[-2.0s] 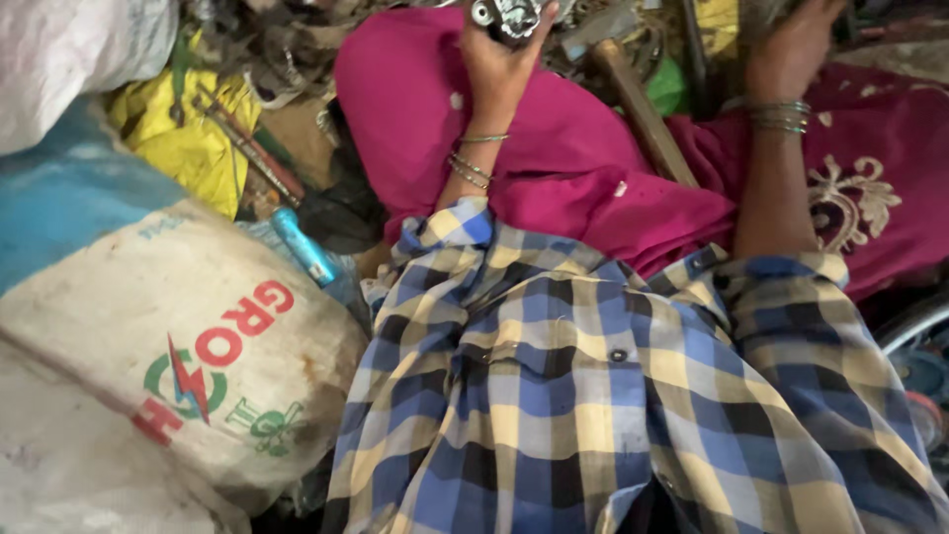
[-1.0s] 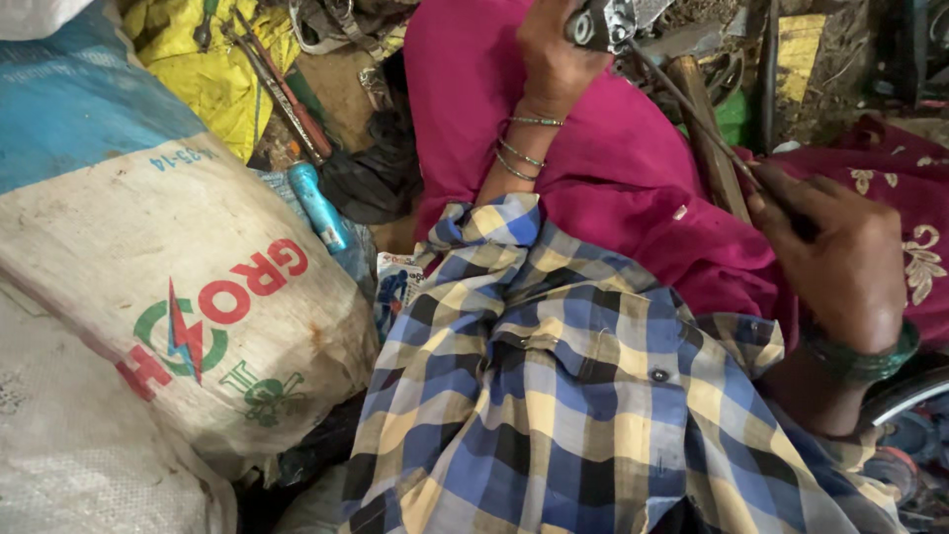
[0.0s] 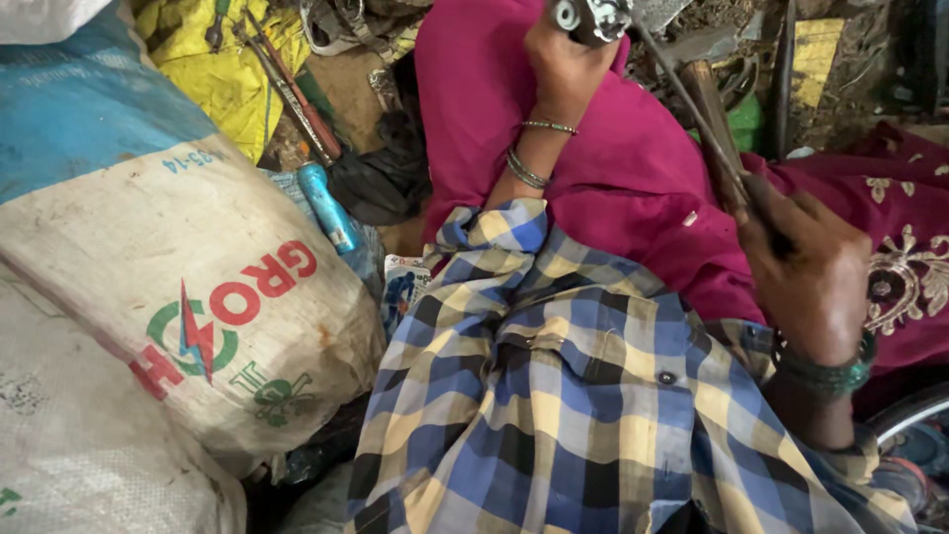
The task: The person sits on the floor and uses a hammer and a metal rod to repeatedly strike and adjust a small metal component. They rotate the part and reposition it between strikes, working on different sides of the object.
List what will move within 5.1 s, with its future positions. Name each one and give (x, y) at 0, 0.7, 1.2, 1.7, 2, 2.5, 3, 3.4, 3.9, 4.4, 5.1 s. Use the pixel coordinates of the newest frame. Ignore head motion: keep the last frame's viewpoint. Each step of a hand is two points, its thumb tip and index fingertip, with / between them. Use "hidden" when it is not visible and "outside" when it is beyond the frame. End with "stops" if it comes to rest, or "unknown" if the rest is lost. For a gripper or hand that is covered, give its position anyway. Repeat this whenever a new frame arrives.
small silver metal component: (593, 18) (629, 34) (637, 31) (616, 16) (587, 8) (627, 8) (626, 20) (632, 22) (620, 13) (628, 13) outside
long metal rod with dark handle (screwdriver): (715, 145) (733, 169) (727, 165) (695, 133) (654, 122) (737, 100) (731, 142) (729, 156) (685, 135) (696, 124) (640, 115)
left hand: (625, 8)/outside (662, 34)/outside (668, 53)/(643, 26) (629, 20)/(605, 3) (609, 7)/outside (666, 13)/outside (651, 20)/outside (653, 31)/outside (653, 22)/outside (663, 20)/(641, 4) outside
right hand: (739, 211)/(751, 181) (774, 238)/(784, 197) (763, 226)/(772, 188) (718, 203)/(724, 172) (668, 196)/(660, 183) (730, 148)/(716, 143) (763, 214)/(767, 177) (763, 224)/(766, 194) (710, 196)/(707, 173) (712, 191)/(710, 167) (650, 171)/(645, 161)

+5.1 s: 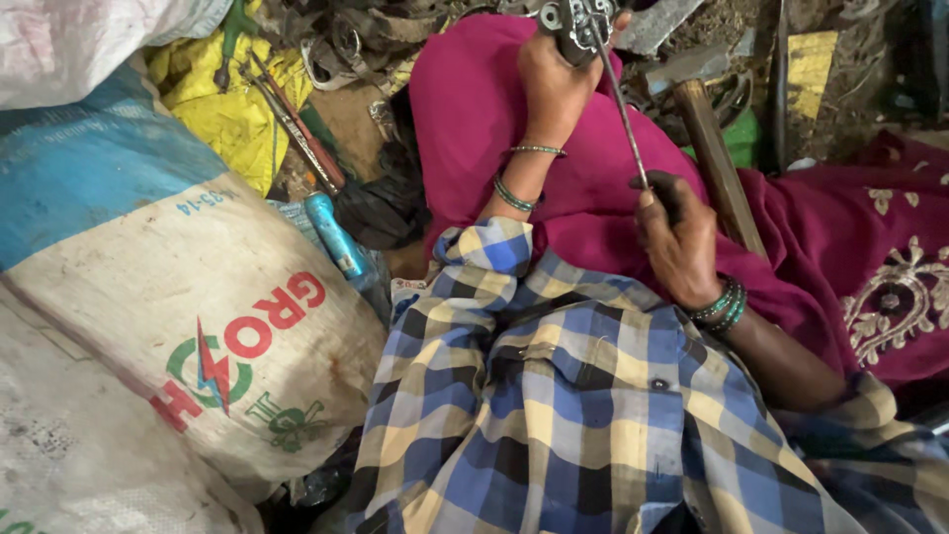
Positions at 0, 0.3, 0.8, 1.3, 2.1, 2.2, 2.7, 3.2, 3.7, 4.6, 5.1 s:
small silver metal component: (578, 27) (577, 7) (611, 65) (619, 71) (593, 59) (583, 56) (597, 74) (624, 87) (610, 79) (590, 58) (584, 54)
long metal rod with dark handle (screwdriver): (632, 142) (613, 128) (676, 173) (661, 153) (666, 149) (689, 167) (692, 190) (700, 215) (685, 196) (641, 189) (754, 127)
left hand: (608, 30)/(599, 23) (628, 4)/(605, 17) (653, 110)/(633, 83) (666, 89)/(642, 84) (632, 66)/(623, 55) (626, 64)/(622, 59) (633, 58)/(615, 59) (628, 92)/(611, 50) (633, 79)/(608, 57) (623, 58)/(608, 46) (631, 52)/(618, 44)
right hand: (644, 197)/(639, 186) (630, 193)/(616, 188) (692, 225)/(696, 206) (687, 190)/(677, 213) (701, 192)/(690, 217) (724, 212)/(717, 229) (731, 235)/(743, 240) (730, 267)/(746, 279) (710, 248)/(722, 247) (666, 232)/(673, 266) (744, 185)/(722, 226)

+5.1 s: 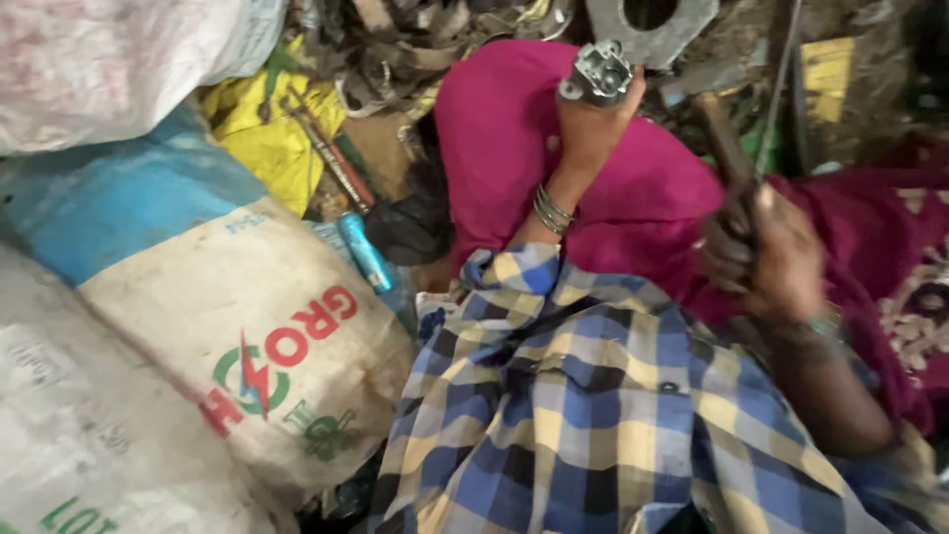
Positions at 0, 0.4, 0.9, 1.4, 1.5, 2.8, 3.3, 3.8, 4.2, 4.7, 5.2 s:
small silver metal component: (599, 74) (600, 94) (620, 107) (626, 108) (625, 105) (664, 117) (594, 107) (616, 114) (607, 101) (610, 87) (587, 86)
long metal rod with dark handle (screwdriver): (768, 133) (723, 219) (711, 220) (699, 218) (697, 216) (826, 143) (714, 219) (722, 221) (689, 211) (663, 197) (757, 162)
left hand: (645, 69)/(631, 62) (637, 89)/(651, 76) (657, 101)/(645, 97) (647, 114)/(637, 79) (643, 112)/(633, 78) (665, 123)/(653, 103) (637, 99)/(632, 95) (650, 103)/(636, 92) (639, 96)/(631, 84) (639, 87)/(623, 73) (638, 79)/(625, 88)
right hand: (762, 189)/(742, 230) (752, 273)/(762, 275) (752, 279)/(768, 281) (726, 269)/(741, 272) (721, 266)/(730, 266) (811, 182)/(772, 223) (752, 275)/(748, 252) (758, 276)/(761, 258) (719, 263)/(716, 247) (682, 250)/(675, 273) (773, 217)/(758, 236)

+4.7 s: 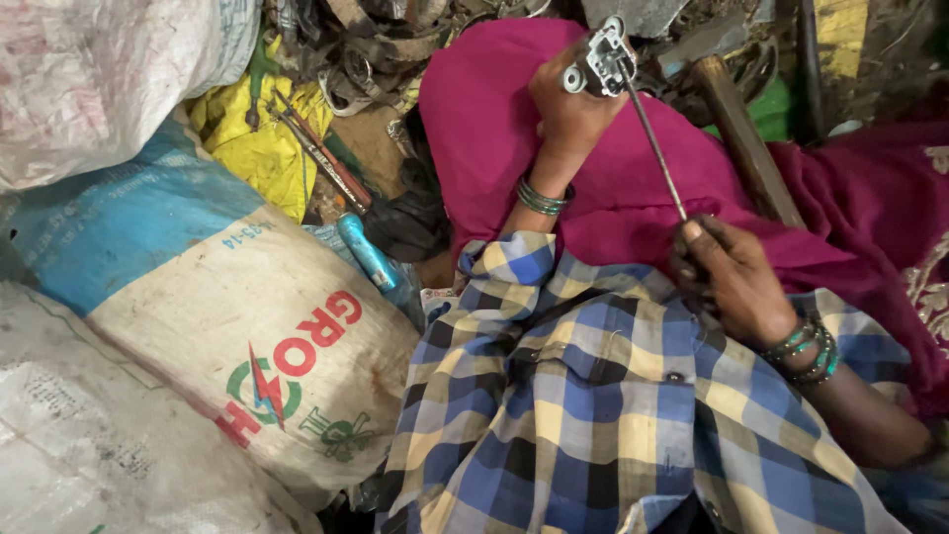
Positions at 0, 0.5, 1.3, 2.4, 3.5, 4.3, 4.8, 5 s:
small silver metal component: (602, 61) (577, 62) (598, 87) (611, 54) (622, 44) (616, 54) (622, 68) (628, 73)
long metal rod with dark handle (screwdriver): (666, 175) (765, 130) hidden (634, 202) (732, 87) (737, 163) (740, 175) (735, 181)
left hand: (633, 58)/(615, 44) (631, 50)/(618, 60) (648, 80)/(644, 66) (624, 66)/(607, 56) (614, 61)/(599, 61) (645, 73)/(632, 63) (643, 83)/(629, 53) (645, 74)/(634, 62)
right hand: (689, 230)/(683, 255) (785, 189)/(770, 211) (856, 149)/(792, 167) (675, 192)/(687, 189) (729, 115)/(734, 120) (776, 207)/(792, 209) (772, 220)/(791, 220) (771, 223)/(790, 225)

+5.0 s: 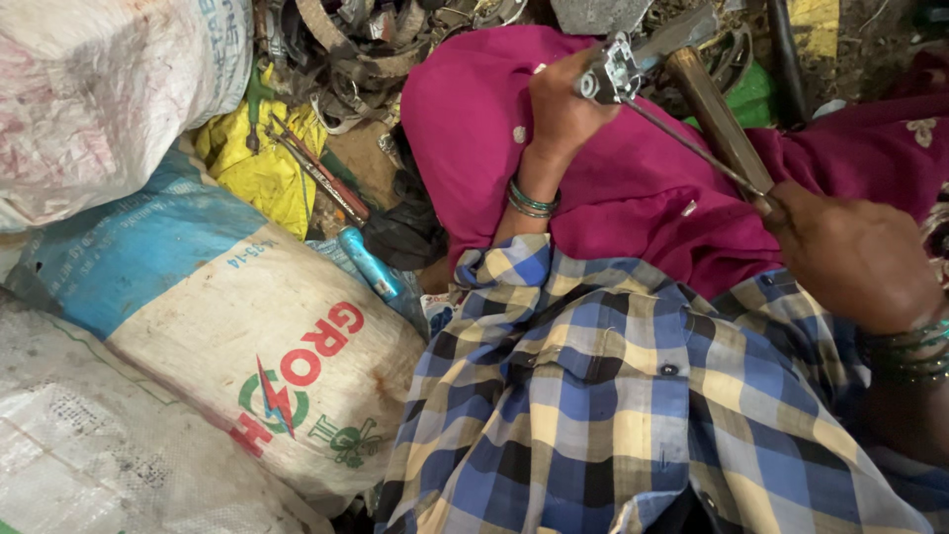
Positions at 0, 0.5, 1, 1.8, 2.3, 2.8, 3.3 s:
small silver metal component: (611, 71) (598, 63) (587, 53) (579, 54) (594, 77) (616, 92) (614, 91)
long metal rod with dark handle (screwdriver): (727, 171) (684, 164) (656, 155) (735, 102) (723, 182) (728, 178) (696, 192)
left hand: (629, 70)/(616, 60) (606, 62)/(590, 42) (602, 68)/(579, 28) (628, 53)/(613, 52) (635, 86)/(629, 71) (637, 115)/(636, 95) (633, 112)/(623, 97)
right hand: (765, 210)/(786, 211) (709, 205)/(718, 210) (683, 200)/(687, 234) (732, 148)/(713, 188) (759, 232)/(765, 228) (762, 224)/(782, 227) (724, 226)/(724, 256)

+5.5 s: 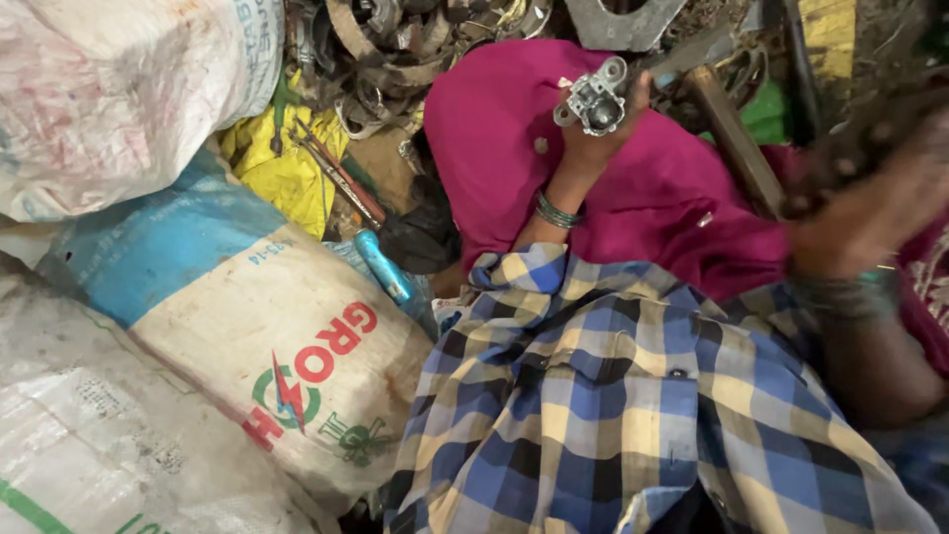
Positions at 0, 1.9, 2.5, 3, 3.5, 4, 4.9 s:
small silver metal component: (593, 101) (617, 110) (590, 98) (606, 65) (613, 63) stops
long metal rod with dark handle (screwdriver): hidden hidden (701, 99) (668, 140) (710, 120) (679, 112) (704, 111)
left hand: (636, 82)/(655, 51) (610, 65)/(656, 58) (641, 95)/(619, 77) (633, 77)/(610, 70) (621, 76)/(599, 88) (615, 79)/(599, 89) (627, 81)/(604, 90)
right hand: (851, 151)/(808, 155) (704, 165)/(704, 157) (698, 144)/(694, 150) (692, 185)/(696, 138) (721, 148)/(734, 115) (715, 155)/(715, 113) (717, 147)/(721, 122)

